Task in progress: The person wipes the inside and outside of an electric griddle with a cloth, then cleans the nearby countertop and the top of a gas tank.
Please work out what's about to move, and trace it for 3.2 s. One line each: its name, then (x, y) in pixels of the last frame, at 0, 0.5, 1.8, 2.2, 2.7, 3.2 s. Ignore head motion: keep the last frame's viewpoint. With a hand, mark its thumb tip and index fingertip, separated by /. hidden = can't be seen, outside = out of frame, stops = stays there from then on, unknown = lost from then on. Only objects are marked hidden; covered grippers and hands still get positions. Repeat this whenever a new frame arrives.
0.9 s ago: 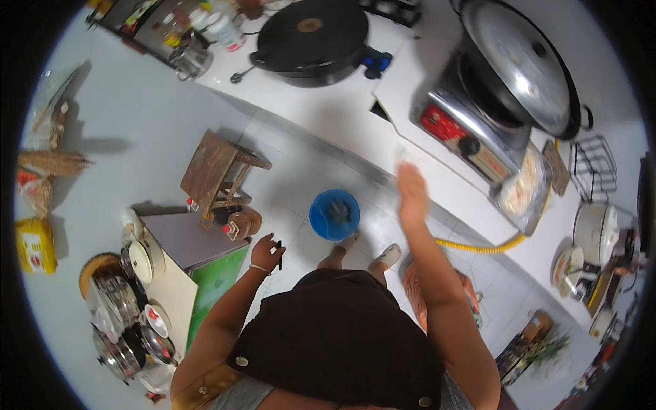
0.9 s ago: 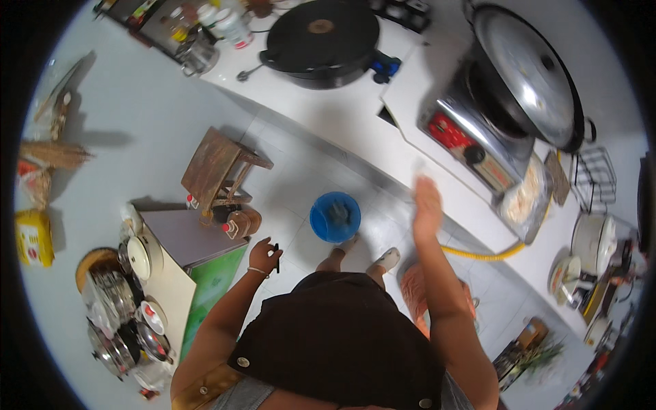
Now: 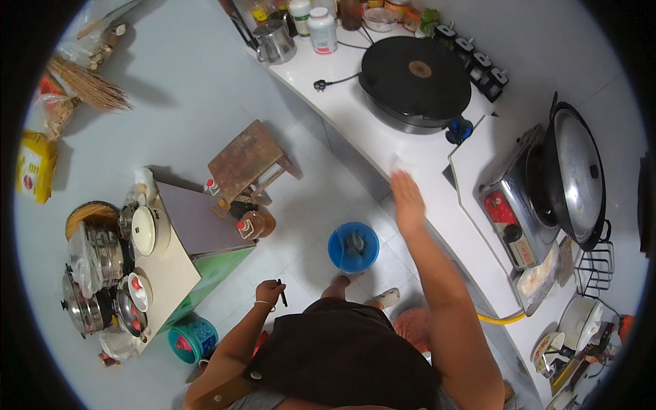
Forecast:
crumpled white tissue: (396, 165) (490, 279) (368, 253) (368, 253) hidden hidden
flat black plastic scraper: (282, 293) (349, 245) (454, 214) (454, 214) (454, 214) hidden
left hand: (285, 285)/(279, 290) (357, 247)/(355, 237) (308, 242)/(309, 236) (304, 224)/(301, 225) (379, 276)/(376, 271) (423, 389)/(423, 387)
right hand: (402, 193)/(395, 175) (478, 301)/(488, 284) (387, 294)/(386, 286) (387, 360)/(388, 356) (329, 384)/(331, 382) (309, 395)/(310, 393)

